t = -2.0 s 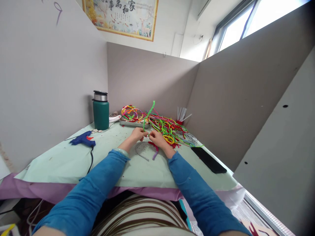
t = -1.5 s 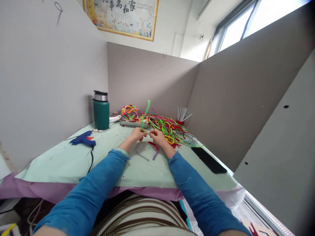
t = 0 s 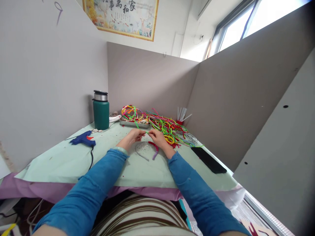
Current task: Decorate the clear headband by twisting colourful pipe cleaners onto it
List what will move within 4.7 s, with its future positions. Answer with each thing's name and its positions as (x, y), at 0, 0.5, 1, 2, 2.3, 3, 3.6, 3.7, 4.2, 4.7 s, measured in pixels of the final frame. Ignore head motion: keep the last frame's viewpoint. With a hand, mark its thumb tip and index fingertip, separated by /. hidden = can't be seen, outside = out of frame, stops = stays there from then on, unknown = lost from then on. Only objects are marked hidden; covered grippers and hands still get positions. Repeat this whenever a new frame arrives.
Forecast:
bright green pipe cleaner: (137, 125) (139, 120) (138, 125) (140, 126) (139, 127) (139, 128) (141, 129) (141, 130) (144, 125) (161, 121)
right hand: (149, 134)/(148, 135) (149, 136)/(149, 138) (149, 136)/(148, 139) (150, 137)/(150, 140) (152, 138)/(153, 141) (156, 138)/(157, 141) (157, 136)/(158, 139) (156, 135)/(156, 136) (153, 131)/(153, 132) (150, 131)/(150, 133)

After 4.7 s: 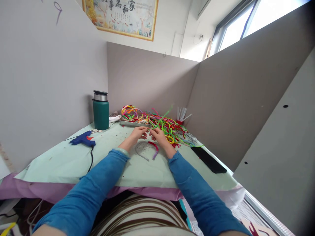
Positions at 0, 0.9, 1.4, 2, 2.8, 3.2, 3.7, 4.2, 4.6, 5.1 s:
bright green pipe cleaner: (160, 121) (164, 133) (164, 134) (165, 128) (166, 123) (163, 120) (156, 118) (151, 123) (163, 123) (155, 123)
left hand: (149, 129)/(150, 130) (146, 134)/(147, 135) (147, 134)/(147, 136) (150, 135)/(148, 136) (151, 134)/(148, 133) (150, 133)/(148, 135) (147, 137)/(148, 139) (146, 138)/(147, 139) (147, 132)/(147, 132) (146, 136)/(146, 138)

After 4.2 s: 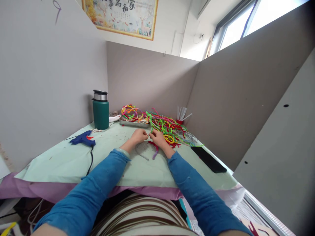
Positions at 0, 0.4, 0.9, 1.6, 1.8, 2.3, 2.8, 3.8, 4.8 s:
bright green pipe cleaner: (151, 123) (163, 123) (155, 123) (150, 141) (154, 141) (156, 141) (159, 140) (169, 134) (169, 133)
left hand: (146, 137)/(147, 138) (147, 132)/(147, 131) (146, 136)/(147, 137) (146, 136)/(146, 138) (146, 135)/(147, 137) (146, 135)/(147, 136) (147, 135)/(147, 136) (150, 132)/(148, 135) (151, 133)/(148, 133)

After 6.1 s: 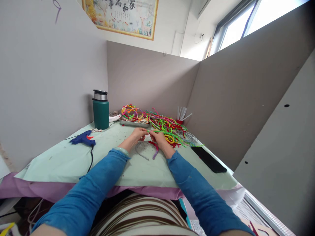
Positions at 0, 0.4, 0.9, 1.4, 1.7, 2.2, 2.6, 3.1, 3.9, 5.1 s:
bright green pipe cleaner: (167, 134) (166, 135) (167, 134) (166, 135) (167, 133) (168, 132) (167, 132) (168, 132) (163, 128) (161, 126)
left hand: (150, 133)/(148, 132) (149, 134)/(148, 135) (149, 132)/(147, 134) (148, 134)/(147, 135) (149, 133)/(149, 134) (148, 136)/(148, 137) (146, 137)/(147, 138) (149, 132)/(147, 133) (149, 137)/(148, 137) (148, 139)/(147, 139)

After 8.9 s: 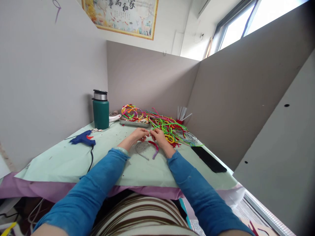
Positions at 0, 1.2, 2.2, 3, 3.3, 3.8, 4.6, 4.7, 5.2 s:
bright green pipe cleaner: (164, 125) (166, 136) (164, 136) (166, 134) (166, 134) (166, 135) (168, 134) stops

